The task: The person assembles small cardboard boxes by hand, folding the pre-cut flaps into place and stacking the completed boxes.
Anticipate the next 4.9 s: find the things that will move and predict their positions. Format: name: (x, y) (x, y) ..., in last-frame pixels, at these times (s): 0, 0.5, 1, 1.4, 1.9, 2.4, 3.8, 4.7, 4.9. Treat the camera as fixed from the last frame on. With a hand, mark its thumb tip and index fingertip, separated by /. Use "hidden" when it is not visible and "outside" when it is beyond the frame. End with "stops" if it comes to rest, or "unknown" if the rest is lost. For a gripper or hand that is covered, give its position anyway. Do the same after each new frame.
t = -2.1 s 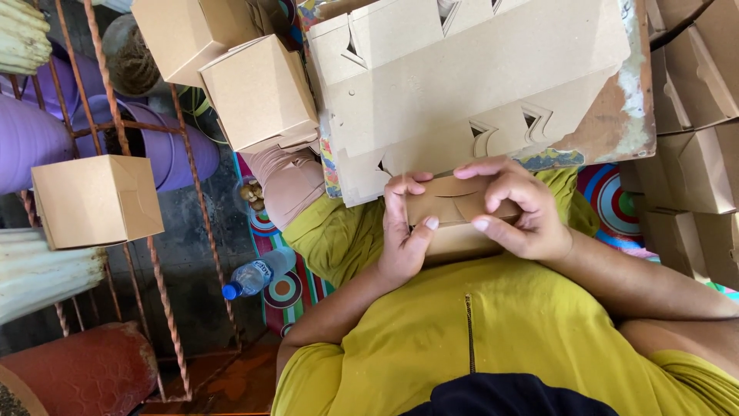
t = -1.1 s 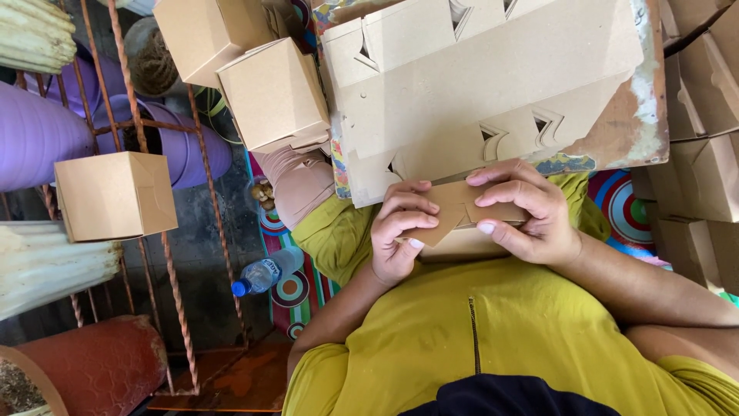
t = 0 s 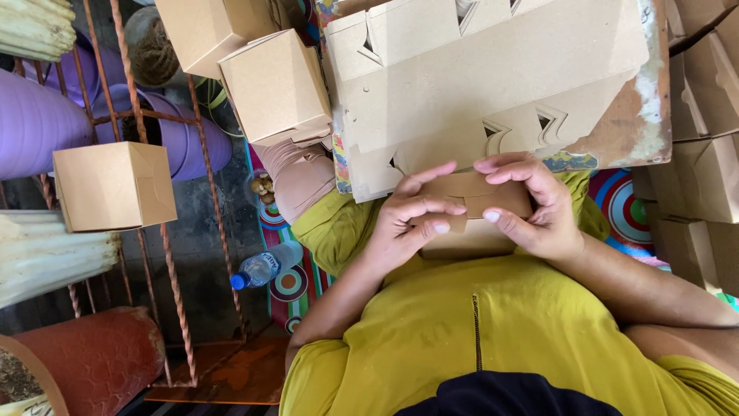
small brown cardboard box: (469, 214) (470, 215) (469, 216) (468, 218) (473, 216) (477, 215) (440, 176) hidden hidden
left hand: (447, 225)/(460, 208) (441, 222)/(451, 209) (461, 240)/(449, 220) (454, 223)/(438, 209) (465, 219)/(441, 207) (437, 239)/(446, 174) (383, 229)/(342, 159) (352, 227)/(385, 217) (350, 222)/(383, 210)
right hand: (485, 210)/(489, 181) (487, 204)/(490, 193) (482, 211)/(491, 191) (480, 210)/(484, 194) (477, 202)/(486, 202) (491, 200)/(497, 192) (500, 186)/(490, 128) outside outside

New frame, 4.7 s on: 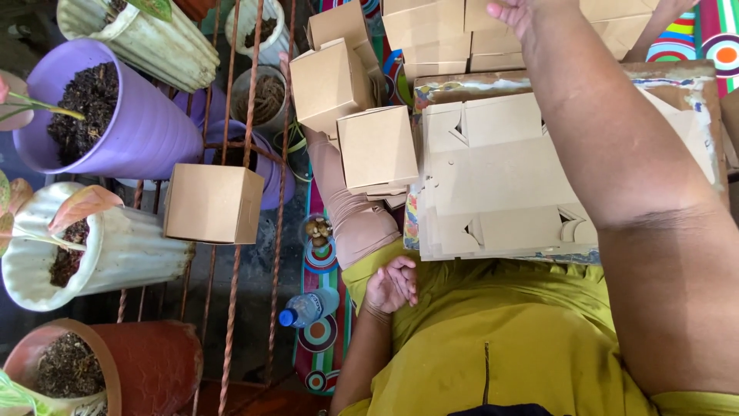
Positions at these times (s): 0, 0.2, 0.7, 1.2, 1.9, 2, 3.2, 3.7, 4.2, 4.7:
pre-cut cardboard box blank: (531, 176) (531, 176) (531, 176) (531, 176) (536, 139) (533, 138) (555, 140) (554, 152) (566, 150) (555, 147)
left hand: (382, 269)/(413, 265) (378, 265)/(411, 260) (387, 268)/(404, 276) (427, 201)/(404, 174) (429, 208)/(399, 178) (433, 213)/(400, 180) (420, 200)/(415, 201) (469, 227)/(439, 188) (468, 197)/(450, 206) (468, 188)/(467, 193)
right hand: outside outside (561, 128)/(530, 164) (705, 178)/(680, 153) (643, 159)/(665, 135) (641, 158)/(660, 136) (629, 187)/(685, 149) (623, 207)/(628, 183) (626, 194)/(675, 159) (570, 194)/(566, 188)

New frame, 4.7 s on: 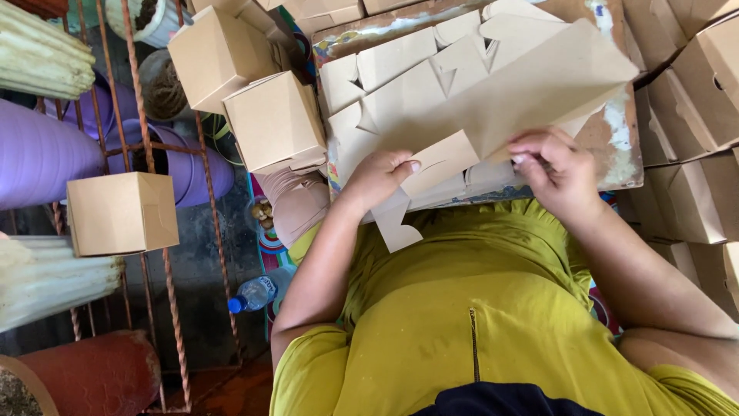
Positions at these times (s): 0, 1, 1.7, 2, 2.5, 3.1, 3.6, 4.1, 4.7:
pre-cut cardboard box blank: (479, 118) (448, 117) (457, 111) (462, 108) (467, 110) (458, 114) (454, 121) (430, 117) (428, 116)
left hand: (413, 164)/(414, 169) (451, 166)/(454, 174) (463, 164)/(459, 145) (471, 162)/(461, 146) (457, 160)/(464, 146) (460, 169)/(456, 158) (447, 164)/(452, 164) (443, 171)/(443, 167) (445, 163)/(443, 158)
right hand: (514, 156)/(509, 151) (483, 155)/(477, 155) (476, 157)/(464, 142) (488, 166)/(477, 135) (501, 147)/(490, 136) (474, 169)/(460, 159) (508, 170)/(519, 152) (457, 158)/(442, 158) (469, 155)/(470, 107)

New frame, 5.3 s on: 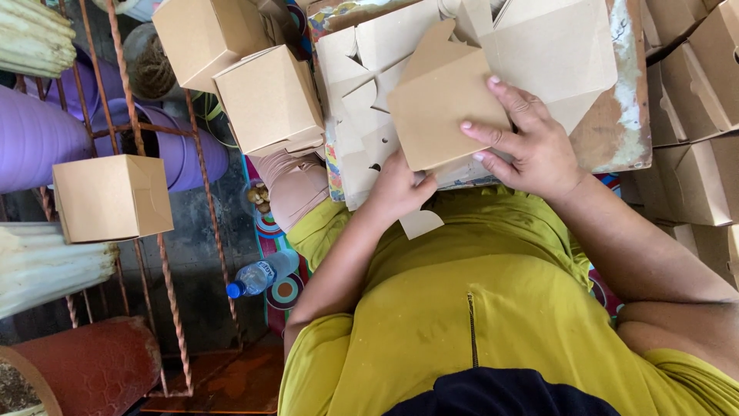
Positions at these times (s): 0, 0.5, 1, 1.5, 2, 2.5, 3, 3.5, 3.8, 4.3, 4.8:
pre-cut cardboard box blank: (448, 111) (449, 105) (446, 96) (440, 93) (443, 91) (461, 89) (465, 100) (462, 99) (467, 101) (468, 100) (476, 123)
left hand: (431, 172)/(436, 145) (409, 215)/(405, 212) (428, 157)/(422, 161) (453, 186)/(447, 149) (403, 147)/(382, 105) (418, 141)/(418, 95) (430, 140)/(419, 104) (443, 163)/(420, 104) (477, 174)/(439, 102) (455, 147)/(399, 82) (418, 151)/(388, 108)
right hand: (477, 149)/(467, 125) (479, 140)/(478, 113) (477, 143)/(474, 114) (478, 145)/(472, 118) (477, 142)/(478, 106) (475, 144)/(495, 95) (465, 150)/(480, 98) (445, 138)/(463, 49) (444, 135)/(462, 56) (489, 110)/(516, 64) (484, 150)/(542, 76)

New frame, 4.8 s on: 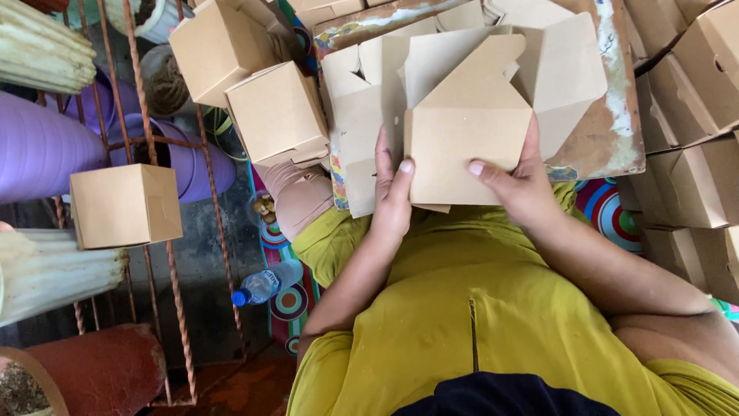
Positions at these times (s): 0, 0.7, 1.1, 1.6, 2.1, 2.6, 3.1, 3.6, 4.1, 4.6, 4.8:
pre-cut cardboard box blank: (464, 136) (458, 167) (438, 205) (445, 207) (435, 210) (438, 215) (433, 206) (444, 218) (450, 217) (446, 212) (440, 224)
left hand: (410, 162)/(381, 124) (441, 242)/(374, 156) (406, 224)/(347, 167) (418, 220)/(387, 172) (405, 224)/(389, 170) (414, 245)/(407, 174) (380, 199)/(390, 167) (415, 211)/(390, 166) (416, 209)/(396, 173) (430, 226)/(414, 190) (421, 241)/(405, 205)
right hand: (473, 161)/(524, 92) (472, 198)/(489, 130) (462, 254)/(475, 168) (465, 210)/(485, 154) (442, 218)/(441, 202) (448, 211)/(442, 204) (442, 221)/(452, 206) (472, 205)/(457, 178) (500, 163)/(501, 165) (483, 149)/(488, 142) (457, 195)/(439, 185)

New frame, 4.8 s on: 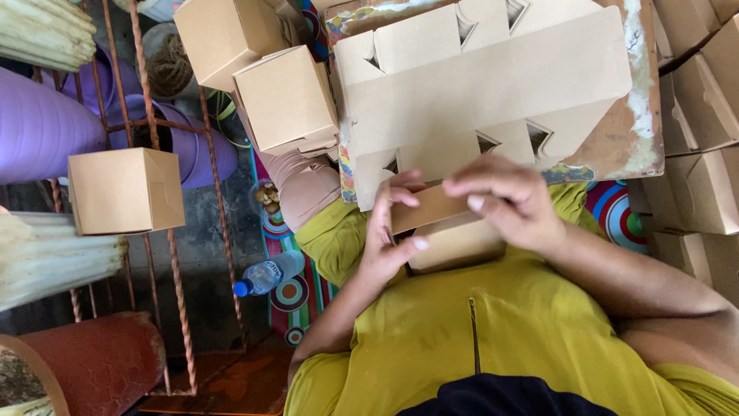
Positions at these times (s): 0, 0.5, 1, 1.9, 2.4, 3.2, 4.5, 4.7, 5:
left hand: (429, 239)/(413, 201) (425, 229)/(412, 200) (429, 227)/(412, 195) (433, 223)/(410, 194) (435, 216)/(411, 185) (432, 209)/(421, 186) (441, 217)/(426, 192) (439, 218)/(424, 193) (447, 227)/(431, 194)
right hand: (469, 193)/(451, 183) (480, 215)/(470, 211) (468, 202)/(461, 202) (466, 199)/(470, 198) (458, 202)/(457, 201) (459, 203)/(472, 199) (481, 214)/(481, 208) (497, 227)/(495, 205) (490, 238)/(498, 220)

